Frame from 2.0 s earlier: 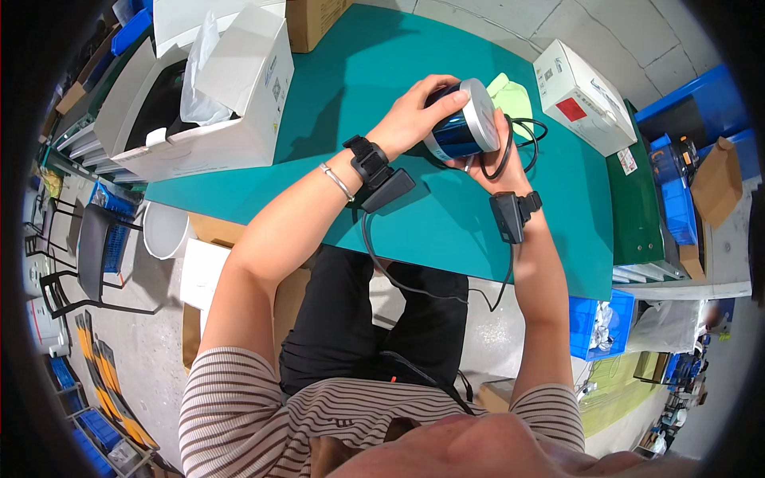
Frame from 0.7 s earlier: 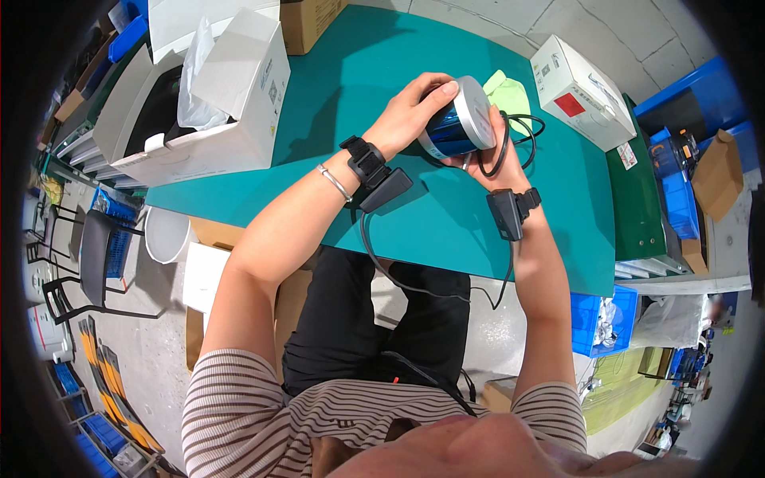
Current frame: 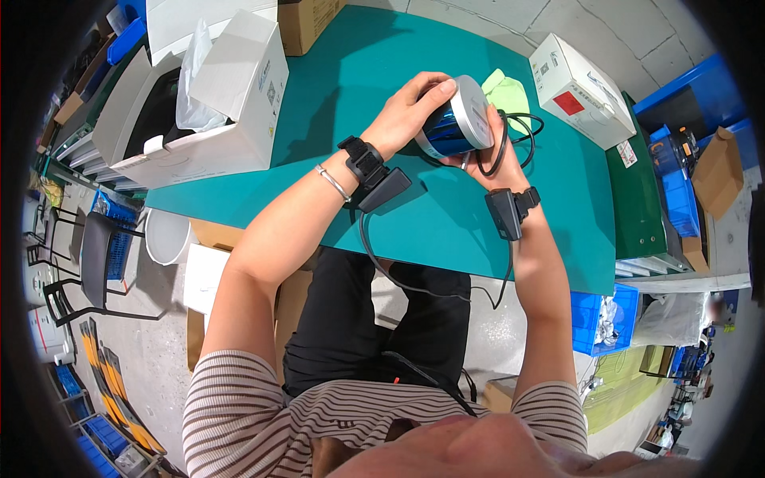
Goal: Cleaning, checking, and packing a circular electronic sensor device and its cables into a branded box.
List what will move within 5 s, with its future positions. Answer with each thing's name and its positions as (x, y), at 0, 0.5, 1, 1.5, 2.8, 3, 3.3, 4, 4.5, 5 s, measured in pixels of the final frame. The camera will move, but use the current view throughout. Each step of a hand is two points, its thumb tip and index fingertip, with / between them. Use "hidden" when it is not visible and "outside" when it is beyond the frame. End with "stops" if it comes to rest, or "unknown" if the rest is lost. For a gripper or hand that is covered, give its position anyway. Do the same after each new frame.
round blue and silver sensor: (455, 118) (454, 118) (455, 120) (446, 119) (432, 120) (442, 119) (460, 127) (469, 140) (471, 128) (473, 125)
light green cloth: (507, 96) (507, 96) (507, 96) (507, 96) (498, 115) (593, 98) (467, 91) (450, 99) (459, 99) (460, 94)
black sensor cable: (509, 137) (510, 138) (512, 137) (505, 135) (489, 132) (499, 138) (512, 141) (519, 153) stops
left hand: (447, 80)/(452, 83) (440, 80)/(451, 84) (444, 82)/(456, 86) (528, 38)/(520, 37) (496, 108)/(494, 102) (578, 80)/(576, 81) (472, 82)/(451, 85) (445, 99)/(451, 76) (456, 97)/(458, 80) (464, 100)/(468, 75)
right hand: (494, 105)/(458, 102) (494, 103)/(458, 104) (494, 103)/(453, 101) (494, 105)/(449, 102) (480, 98)/(428, 108) (488, 103)/(441, 107) (506, 104)/(454, 101) (511, 118)/(471, 113) (511, 111)/(467, 110) (511, 108)/(470, 105)

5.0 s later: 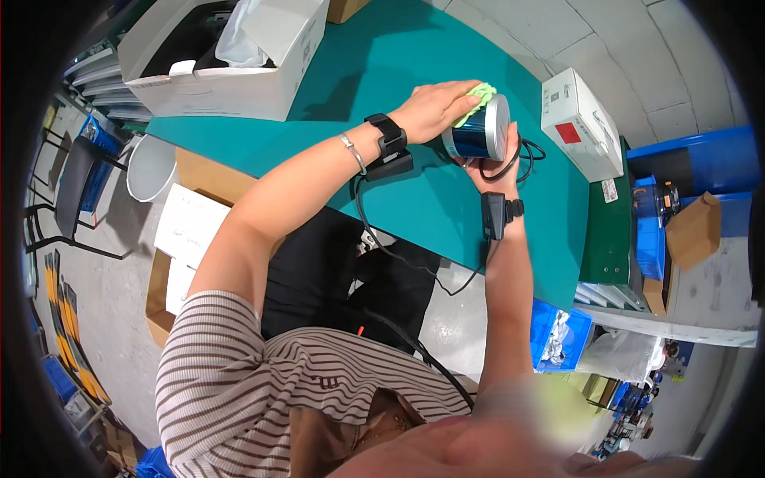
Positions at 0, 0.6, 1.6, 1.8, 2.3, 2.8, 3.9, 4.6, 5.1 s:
round blue and silver sensor: (479, 129) (462, 122) (468, 138) (471, 139) (467, 124) (460, 116) (453, 117) (503, 111) (498, 111)
light green cloth: (477, 99) (452, 85) (474, 110) (477, 111) (432, 101) (422, 113) stops
white translucent bag: (239, 36) (239, 36) (239, 36) (239, 36) (239, 36) (243, 11) (413, 58) (402, 89) (436, 99)
left hand: (482, 105)/(490, 85) (449, 80)/(461, 79) (476, 152)/(497, 124) (476, 155)/(499, 133) (445, 89)/(452, 49) (236, 23)/(236, 17) (383, 57)/(398, 54) (404, 95)/(399, 90) (441, 106)/(438, 98)
right hand: (518, 123)/(481, 111) (502, 124)/(472, 112) (502, 127)/(485, 118) (505, 127)/(484, 118) (498, 124)/(482, 121) (493, 114)/(475, 118) (480, 115)/(469, 119) (541, 129)/(516, 114) (533, 126)/(507, 114)

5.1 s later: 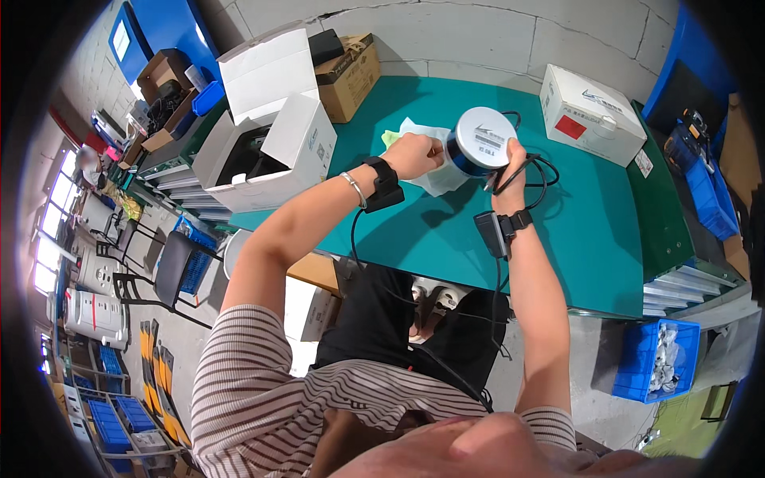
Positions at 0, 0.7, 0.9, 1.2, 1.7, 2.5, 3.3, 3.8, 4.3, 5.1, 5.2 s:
round blue and silver sensor: (482, 142) (462, 155) (459, 158) (455, 162) (455, 164) (456, 164) (447, 170) (448, 174) (459, 166) (466, 161) (470, 159)
white translucent bag: (430, 155) (404, 117) (407, 111) (418, 108) (415, 108) (405, 125) (399, 110) (407, 112) (427, 106) (427, 122) (424, 141)
black sensor cable: (531, 178) (517, 176) (516, 175) (514, 174) (511, 166) (510, 166) (510, 164) (511, 168) (515, 168) (518, 176) (520, 176)
left hand: (439, 160)/(438, 155) (436, 129)/(438, 123) (441, 130)/(451, 127) (449, 142)/(462, 140) (435, 149)/(464, 135) (432, 157)/(448, 148) (451, 141)/(466, 140) (461, 150)/(479, 152) (438, 148)/(462, 137) (437, 181)/(433, 180) (440, 191)/(437, 190)
right hand: (515, 138)/(494, 141) (484, 148)/(483, 155) (479, 148)/(479, 155) (477, 150)/(487, 139) (473, 156)/(478, 133) (473, 156)/(476, 144) (467, 170)/(472, 135) (465, 169)/(468, 139) (471, 161)/(472, 144) (480, 151)/(477, 145) (482, 150)/(477, 148)

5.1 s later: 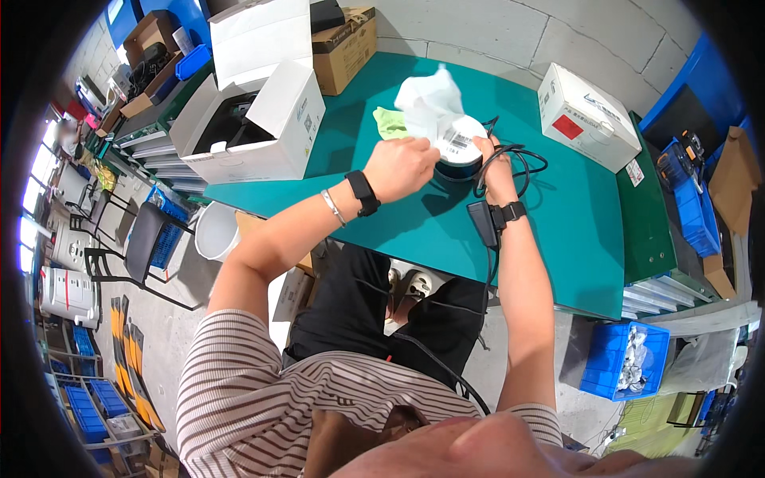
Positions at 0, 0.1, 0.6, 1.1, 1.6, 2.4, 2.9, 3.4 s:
round blue and silver sensor: (460, 146) (464, 145) (471, 133) (459, 135) (453, 137) (455, 143) (455, 140) (465, 136)
white translucent bag: (428, 102) (422, 121) (415, 112) (404, 127) (407, 149) (402, 155) (405, 142) (406, 121)
left hand: (430, 164)/(426, 162) (432, 174)/(428, 173) (432, 165)/(431, 162) (445, 171)/(444, 172) (424, 125)/(413, 128) (430, 169)/(464, 108) (439, 168)/(470, 109) (472, 169)/(479, 142)
right hand: (476, 137)/(473, 132) (478, 137)/(472, 135) (498, 130)/(479, 128) (477, 136)/(470, 134) (471, 136)/(471, 132) (471, 134)/(465, 131) (468, 133)/(466, 130) (480, 131)/(466, 133)

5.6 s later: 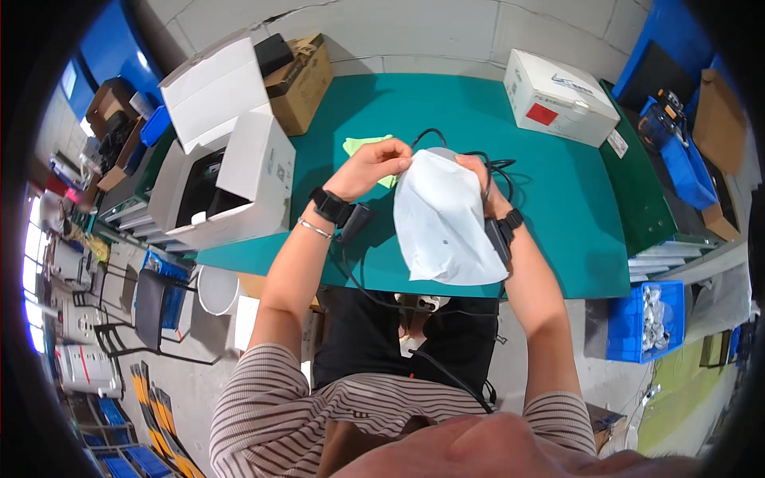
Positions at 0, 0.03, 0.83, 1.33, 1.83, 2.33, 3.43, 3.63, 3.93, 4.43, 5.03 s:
round blue and silver sensor: (438, 177) (439, 177) (439, 155) (408, 142) (401, 141) (407, 154) (435, 129) (448, 124) (449, 126) (413, 143) (410, 152)
white translucent bag: (442, 219) (442, 219) (422, 138) (380, 127) (378, 120) (397, 123) (435, 101) (433, 110) (433, 117) (406, 133) (414, 141)
black sensor cable: (496, 172) (496, 172) (496, 186) (473, 191) (487, 186) (466, 196) (475, 196) (478, 198) (476, 196) (458, 201) (453, 205)
left hand: (411, 162)/(414, 161) (409, 162)/(411, 162) (425, 191)/(435, 167) (379, 139)/(409, 136) (361, 133)/(390, 126) (372, 130)/(395, 131) (394, 145)/(393, 137) (410, 168)/(412, 162) (417, 168)/(423, 169) (396, 145)/(416, 145) (393, 143)/(417, 144)
right hand: (458, 155)/(429, 163) (455, 157)/(428, 165) (477, 142)/(453, 133) (449, 155)/(441, 146) (468, 161)/(463, 173) (444, 169)/(440, 180) (444, 167)/(442, 160) (449, 168)/(450, 151) (447, 164)/(452, 141) (429, 174)/(444, 170) (438, 175)/(436, 181)

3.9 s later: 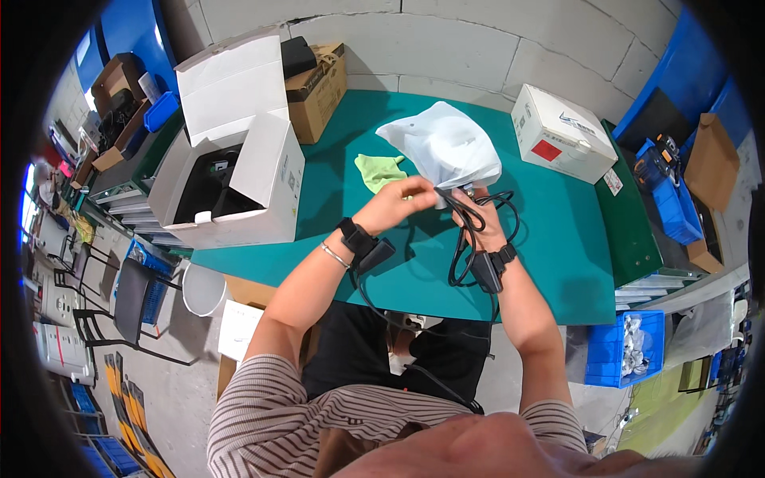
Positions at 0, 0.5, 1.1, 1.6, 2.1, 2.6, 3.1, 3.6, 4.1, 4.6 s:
round blue and silver sensor: (461, 157) (426, 169) (422, 177) (437, 185) (475, 236) (468, 255) stops
white translucent bag: (447, 146) (419, 158) (425, 167) (441, 176) (475, 225) (464, 235) (461, 243) (460, 258) (462, 266) (462, 266)
black sensor cable: (479, 226) (464, 230) (458, 233) (479, 249) (498, 289) (530, 275) (526, 278) (524, 360) (479, 366) (472, 368)
left hand: (428, 194)/(432, 195) (411, 170)/(427, 171) (408, 167)/(428, 170) (430, 181)/(442, 180) (467, 234)/(464, 219) (464, 263)/(459, 243) (446, 276)/(443, 268) (461, 293)/(478, 285) (432, 361)/(437, 352) (434, 368)/(428, 363)
right hand: (456, 193)/(461, 171) (439, 201)/(453, 198) (447, 203)/(443, 208) (449, 229)/(459, 248) (467, 271)/(471, 289) (490, 272)/(490, 285) (489, 287)/(485, 274) (554, 330)/(542, 318) (543, 375)/(535, 374) (521, 382)/(511, 377)

